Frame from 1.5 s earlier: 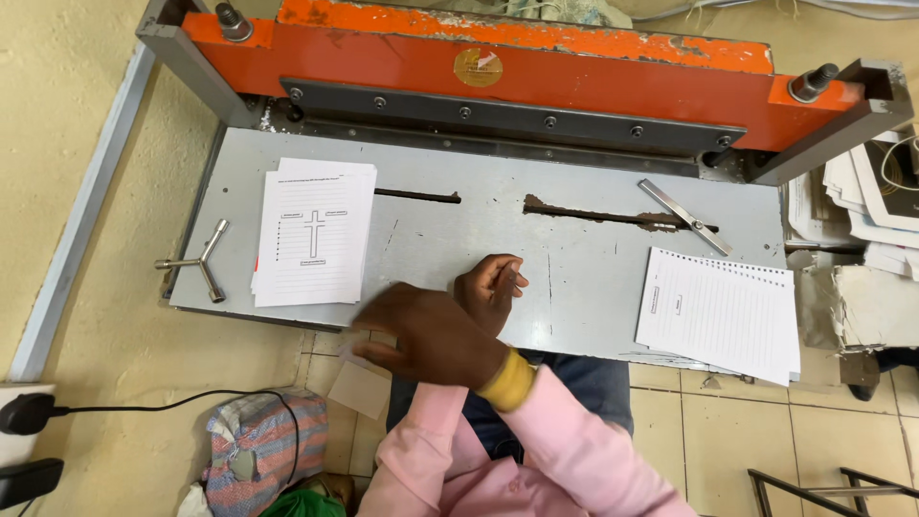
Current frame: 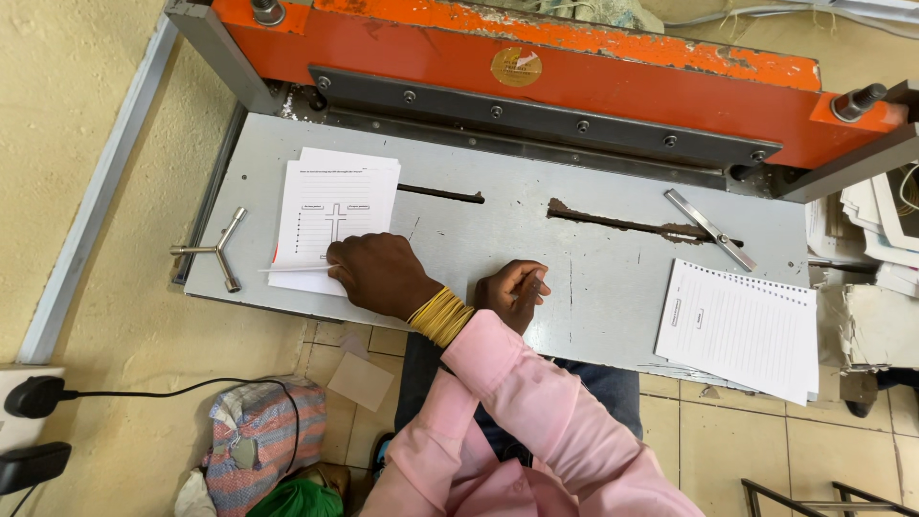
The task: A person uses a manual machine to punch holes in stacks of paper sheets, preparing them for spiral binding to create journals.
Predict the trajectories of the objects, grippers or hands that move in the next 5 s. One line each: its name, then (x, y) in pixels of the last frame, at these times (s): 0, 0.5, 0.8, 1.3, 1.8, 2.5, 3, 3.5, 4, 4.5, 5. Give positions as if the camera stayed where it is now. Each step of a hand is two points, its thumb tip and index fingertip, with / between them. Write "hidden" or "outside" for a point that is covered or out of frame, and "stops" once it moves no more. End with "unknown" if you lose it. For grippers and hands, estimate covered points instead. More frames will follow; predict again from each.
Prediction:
cross-printed paper stack: (335, 223) (335, 226) (335, 224) (338, 226) (335, 223) (335, 225) (336, 224) (337, 221) (333, 218) (577, 132) (590, 278)
left hand: (538, 273)/(545, 272) (536, 273)/(545, 274) (537, 273)/(545, 273) (538, 273)/(546, 274) (538, 273)/(545, 273) (537, 272)/(545, 273) (538, 273)/(546, 273) (537, 272)/(545, 273) (535, 270)/(542, 272) (538, 274)/(545, 273) (527, 280)/(526, 261)
right hand: (338, 270)/(336, 259) (345, 298)/(335, 272) (343, 285)/(334, 267) (345, 290)/(337, 267) (349, 281)/(337, 267) (351, 290)/(337, 271) (347, 288)/(340, 272) (354, 283)/(340, 269) (349, 259)/(341, 253) (651, 183)/(639, 194) (560, 321)/(554, 312)

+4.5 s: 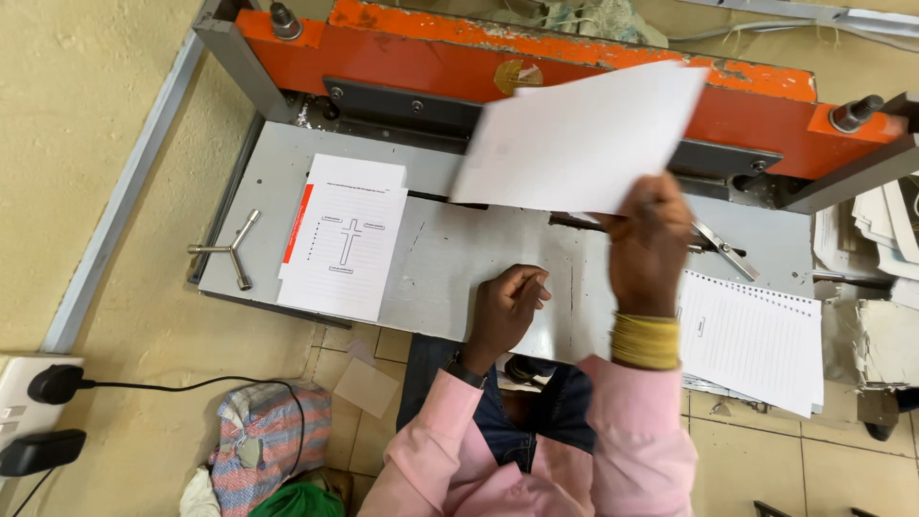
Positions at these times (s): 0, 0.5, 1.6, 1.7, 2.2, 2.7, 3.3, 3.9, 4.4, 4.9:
cross-printed paper stack: (577, 141) (588, 282) (605, 290) (591, 307) (608, 324) (623, 292) (605, 309) (617, 311) (593, 337) (584, 314)
left hand: (539, 279)/(547, 278) (527, 284)/(529, 266) (542, 277)/(539, 262) (550, 287)/(541, 267) (609, 331)/(615, 289) (583, 281)/(586, 276) (561, 289)/(567, 279) (542, 290)/(574, 285) (538, 313)/(512, 333) (553, 304)/(555, 290)
right hand: (649, 190)/(638, 201) (561, 326)/(555, 316) (655, 321)/(667, 300) (650, 321)/(667, 292) (622, 331)/(629, 322) (643, 317)/(634, 314) (624, 313)/(616, 306) (684, 333)/(675, 315) (662, 339)/(655, 331) (641, 329)/(638, 314)

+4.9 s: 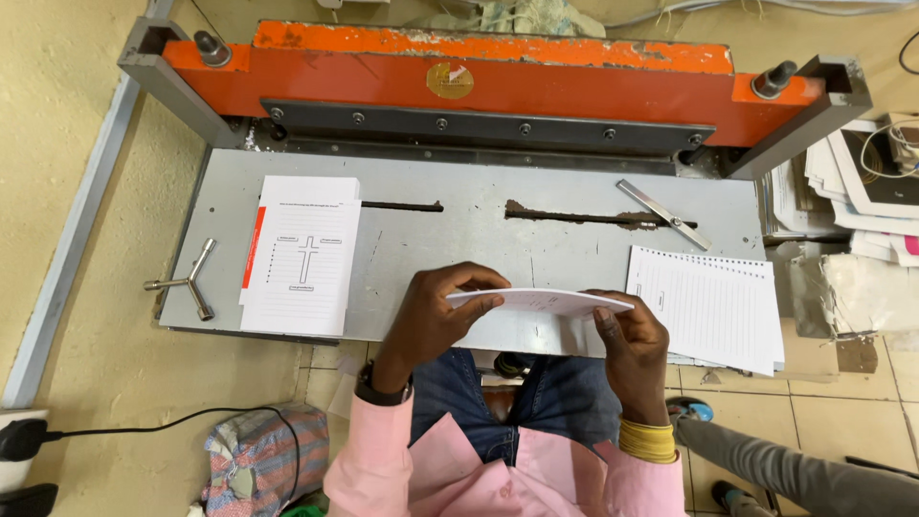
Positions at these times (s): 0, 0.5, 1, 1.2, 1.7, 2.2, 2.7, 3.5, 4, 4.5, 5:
cross-printed paper stack: (540, 303) (588, 283) (555, 290) (552, 292) (565, 293) (549, 321) (544, 292) (580, 292) (567, 268) (564, 277) (571, 280)
left hand: (504, 296)/(505, 283) (555, 273)/(556, 271) (513, 286)/(523, 274) (506, 281)/(516, 276) (513, 285)/(530, 276) (485, 297)/(497, 288) (492, 281)/(496, 277) (557, 284)/(560, 288) (527, 245)/(531, 268) (523, 266)/(532, 265) (528, 271)/(536, 272)
right hand: (599, 310)/(595, 296) (617, 305)/(631, 270) (582, 305)/(571, 307) (585, 312)/(575, 312) (611, 313)/(608, 297) (623, 304)/(617, 310) (601, 306)/(596, 296) (588, 301)/(585, 297) (612, 290)/(603, 271) (589, 302)/(586, 289) (596, 297)/(598, 278)

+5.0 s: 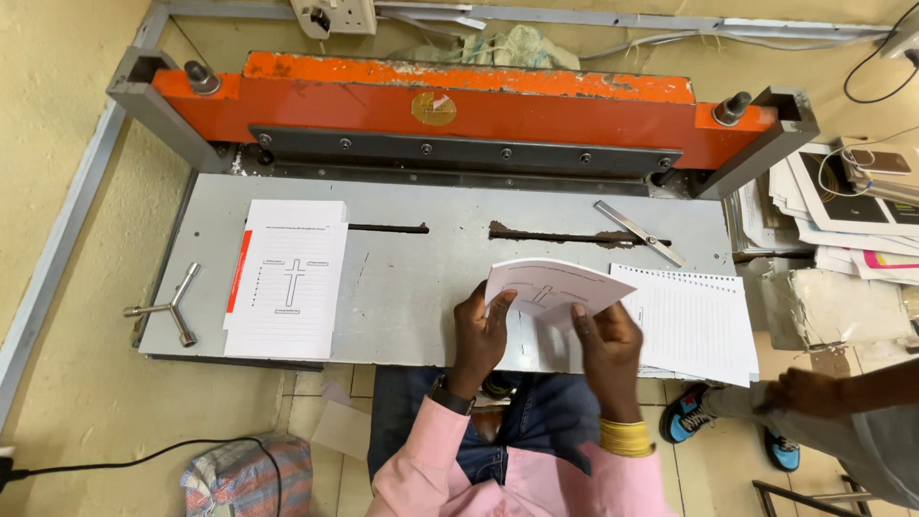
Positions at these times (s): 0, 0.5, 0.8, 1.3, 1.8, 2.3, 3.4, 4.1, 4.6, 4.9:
cross-printed paper stack: (553, 294) (555, 305) (540, 330) (533, 308) (534, 311) (540, 300) (531, 211) (530, 204) stops
left hand: (511, 285)/(519, 287) (505, 294)/(505, 290) (482, 287)/(490, 279) (472, 296)/(476, 295) (479, 299)/(478, 319) (465, 324)/(470, 333) (479, 228)/(468, 229) (480, 215)/(469, 217) stops
right hand: (577, 310)/(579, 291) (610, 285)/(586, 276) (619, 302)/(608, 299) (591, 333)/(585, 322) (584, 326)/(576, 330) (587, 313)/(577, 309) (577, 245)/(572, 255) (573, 235)/(559, 239) stops

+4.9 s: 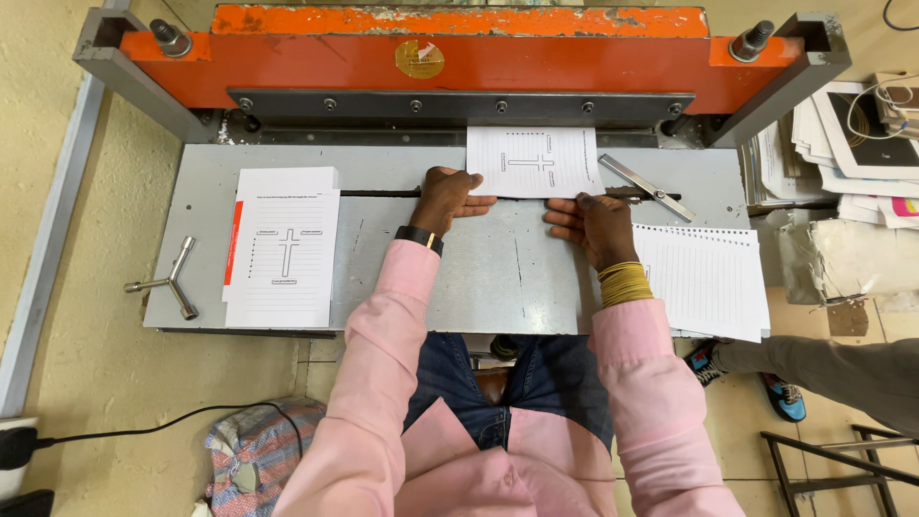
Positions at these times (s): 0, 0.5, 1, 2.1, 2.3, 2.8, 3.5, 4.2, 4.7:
cross-printed paper stack: (533, 162) (534, 162) (536, 162) (535, 164) (533, 164) (527, 178) (737, 276) (694, 289) (694, 289)
left hand: (479, 177)/(470, 180) (480, 177)/(470, 178) (480, 176)/(470, 179) (481, 177)/(471, 178) (479, 177)/(469, 179) (479, 201)/(479, 202) (461, 246)/(478, 246) (375, 359)/(390, 391) (361, 365)/(375, 367)
right hand: (579, 195)/(566, 200) (583, 195)/(568, 197) (582, 194)/(567, 196) (583, 194)/(568, 198) (576, 189)/(555, 208) (526, 245)/(527, 216) (715, 291)/(680, 314) (300, 359)/(299, 318) (285, 297)/(286, 295)

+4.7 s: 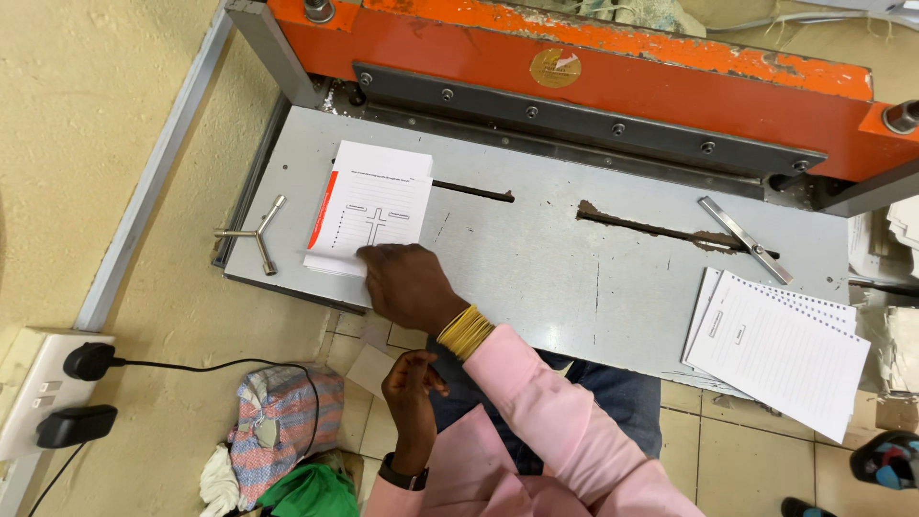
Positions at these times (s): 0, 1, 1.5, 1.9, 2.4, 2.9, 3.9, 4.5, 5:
cross-printed paper stack: (372, 218) (600, 294) (597, 336) (612, 319) (601, 318) (609, 321) (640, 231) (636, 202) (635, 192)
left hand: (422, 357)/(436, 362) (548, 288)/(547, 299) (540, 305)/(558, 310) (576, 310)/(570, 295) (562, 313)/(557, 308) (537, 327)/(534, 333) (560, 249)/(563, 256) (576, 212)/(577, 220) (581, 204)/(575, 211)
right hand: (372, 276)/(372, 274) (537, 366)/(556, 322) (662, 350)/(659, 324) (666, 339)/(664, 325) (653, 341)/(647, 326) (665, 344)/(655, 334) (699, 255)/(698, 246) (675, 245)/(668, 252) (676, 233)/(656, 237)

